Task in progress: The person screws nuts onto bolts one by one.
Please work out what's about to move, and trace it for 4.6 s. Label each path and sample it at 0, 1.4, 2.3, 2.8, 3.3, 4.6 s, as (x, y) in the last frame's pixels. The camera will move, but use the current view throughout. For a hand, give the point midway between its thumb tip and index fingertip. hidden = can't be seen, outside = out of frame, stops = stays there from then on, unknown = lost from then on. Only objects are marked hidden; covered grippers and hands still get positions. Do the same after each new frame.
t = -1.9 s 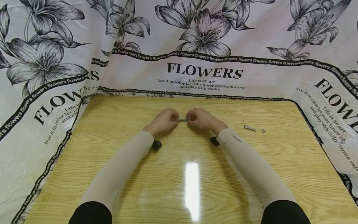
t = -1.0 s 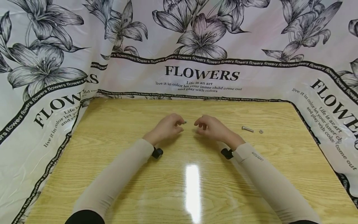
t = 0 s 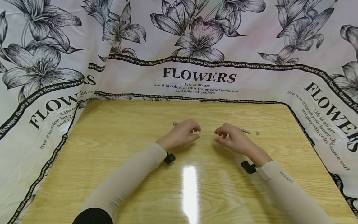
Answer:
left hand: (202, 133) (225, 136) (232, 131) (239, 131) (240, 130) (243, 133)
right hand: (217, 136) (252, 139) (259, 133) (258, 132) (257, 132) (259, 135)

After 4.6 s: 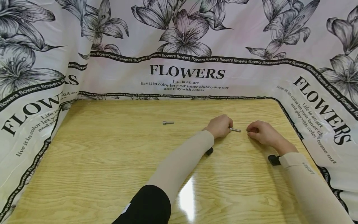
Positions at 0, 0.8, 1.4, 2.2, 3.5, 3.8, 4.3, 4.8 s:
silver bolt: (235, 130) (234, 131) (235, 132) (234, 132) (224, 133) (218, 132) (209, 131) (201, 130)
small silver hex nut: (248, 132) (249, 133) (248, 133) (247, 132) (241, 131) (236, 130) (226, 129) (217, 128)
left hand: (234, 130) (231, 130) (232, 130) (232, 132) (222, 132) (217, 131) (207, 131) (199, 130)
right hand: (249, 131) (250, 133) (250, 133) (249, 132) (241, 131) (237, 130) (227, 129) (218, 128)

